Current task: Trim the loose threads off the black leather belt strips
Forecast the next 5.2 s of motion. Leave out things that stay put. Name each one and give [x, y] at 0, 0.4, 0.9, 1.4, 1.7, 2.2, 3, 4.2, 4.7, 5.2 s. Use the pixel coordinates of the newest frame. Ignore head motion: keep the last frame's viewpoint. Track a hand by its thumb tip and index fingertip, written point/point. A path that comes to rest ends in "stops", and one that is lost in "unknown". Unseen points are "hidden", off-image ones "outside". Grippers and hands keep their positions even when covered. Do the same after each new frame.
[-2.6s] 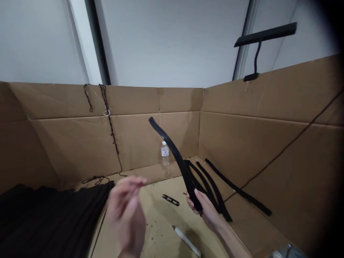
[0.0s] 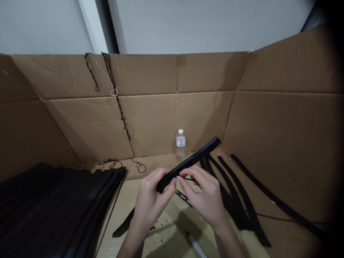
black leather belt strip: [168, 178] [167, 179] [157, 173] [158, 196] [154, 207] [168, 194] [180, 191] [165, 173] [181, 184] [181, 203]
long thin dark cord: [186, 178] [185, 179] [176, 175] [174, 186] [180, 194] [183, 183] [200, 181] [178, 181] [198, 184] [194, 195]
left hand: [175, 179]/[175, 178] [174, 179]/[172, 183] [162, 173]/[158, 181] [164, 198]/[161, 204] [164, 219]/[164, 222] [173, 197]/[172, 202] [190, 194]/[188, 196] [169, 166]/[166, 176] [184, 185]/[181, 190] [190, 207]/[185, 215]
right hand: [181, 176]/[180, 179] [181, 177]/[180, 182] [182, 178]/[178, 180] [177, 184]/[185, 193] [179, 178]/[190, 188] [197, 157]/[201, 168] [226, 159]/[232, 170] [202, 168]/[206, 180] [219, 161]/[228, 176] [201, 157]/[207, 170]

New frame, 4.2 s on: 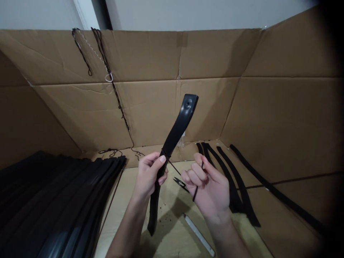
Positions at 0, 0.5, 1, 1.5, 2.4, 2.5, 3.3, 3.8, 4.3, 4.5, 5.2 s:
black leather belt strip: [163, 161] [179, 172] [178, 190] [172, 176] [164, 157] [163, 157] [160, 202] [160, 186] [159, 160] [161, 159] [166, 161]
long thin dark cord: [176, 169] [195, 172] [191, 182] [181, 193] [174, 160] [174, 160] [174, 196] [169, 179] [172, 162] [171, 161] [175, 160]
left hand: [167, 155]/[164, 164] [182, 173]/[179, 178] [187, 194]/[181, 200] unknown
right hand: [200, 156]/[205, 168] [219, 149]/[226, 165] [200, 146]/[206, 158] [185, 175]/[191, 184] [191, 157]/[193, 171] [191, 156]/[194, 169] [173, 193]/[182, 191] [170, 175]/[179, 182] [172, 165]/[177, 177] [172, 163]/[177, 176] [175, 161]/[171, 168]

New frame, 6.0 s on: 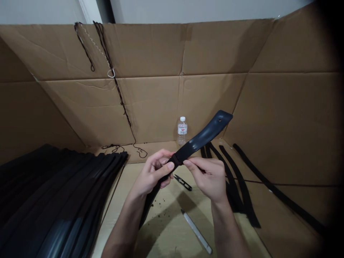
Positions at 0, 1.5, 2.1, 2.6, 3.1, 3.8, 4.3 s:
black leather belt strip: [171, 163] [165, 162] [160, 160] [165, 163] [169, 170] [171, 164] [162, 176]
long thin dark cord: [182, 163] [182, 167] [174, 162] [174, 161] [176, 163] [175, 154] [169, 173]
left hand: [175, 163]/[175, 159] [173, 162]/[171, 158] [167, 158]/[165, 152] [167, 161]/[168, 160] [172, 164]/[176, 154] [173, 157]/[174, 158] [172, 182]/[164, 167]
right hand: [185, 160]/[185, 170] [181, 165]/[193, 182] [177, 165]/[192, 186] [175, 162]/[191, 177] [176, 164]/[171, 155] [174, 152]/[178, 155] [167, 171]/[164, 159]

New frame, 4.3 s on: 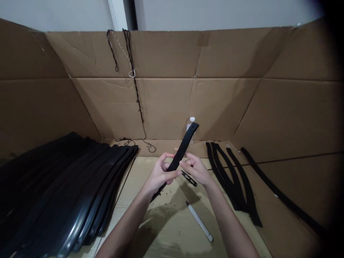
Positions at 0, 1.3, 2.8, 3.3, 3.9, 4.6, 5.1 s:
black leather belt strip: [173, 166] [170, 176] [162, 211] [174, 224] [174, 233] [181, 229] [182, 225]
long thin dark cord: [180, 163] [180, 179] [201, 197] [204, 206] [205, 209] [203, 207] [203, 203]
left hand: [183, 170]/[175, 159] [172, 176]/[174, 172] [161, 186]/[172, 200] [171, 208]/[175, 219] [170, 219]/[164, 186] [169, 231]/[173, 202] [168, 212]/[176, 195]
right hand: [178, 161]/[175, 152] [179, 181]/[172, 167] [161, 223]/[173, 193] [172, 237]/[176, 198] [179, 253]/[167, 203] [188, 257]/[170, 201] outside/[169, 201]

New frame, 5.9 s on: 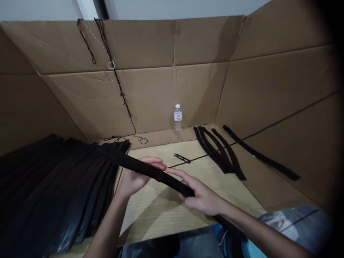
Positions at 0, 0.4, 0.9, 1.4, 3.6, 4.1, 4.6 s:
black leather belt strip: [175, 184] [178, 186] [176, 185] [183, 180] [174, 179] [174, 181] [170, 180]
long thin dark cord: [197, 158] [190, 149] [189, 149] [191, 153] [206, 157] [206, 159] [196, 168]
left hand: [158, 171]/[162, 162] [166, 174]/[166, 173] [157, 165]/[154, 171] [166, 166]/[164, 166] [171, 162]/[170, 168] [170, 163]/[170, 168] [167, 163]/[165, 169]
right hand: [187, 204]/[165, 172] [194, 209]/[166, 172] [196, 213]/[161, 170] [194, 203]/[167, 172] unknown

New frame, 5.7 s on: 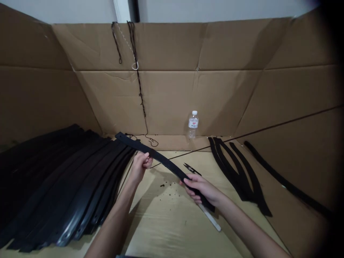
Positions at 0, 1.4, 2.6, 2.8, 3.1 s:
black leather belt strip: [167, 163] [168, 168] stops
long thin dark cord: [191, 152] [182, 173] [177, 166] stops
left hand: [150, 152]/[143, 162] [157, 163]/[156, 166] [158, 162]/[156, 170] [157, 162]/[155, 170] [161, 163]/[156, 172]
right hand: [183, 180]/[182, 185] [188, 183]/[184, 181] [188, 185]/[194, 184] [187, 186]/[195, 186] [190, 186]/[198, 187]

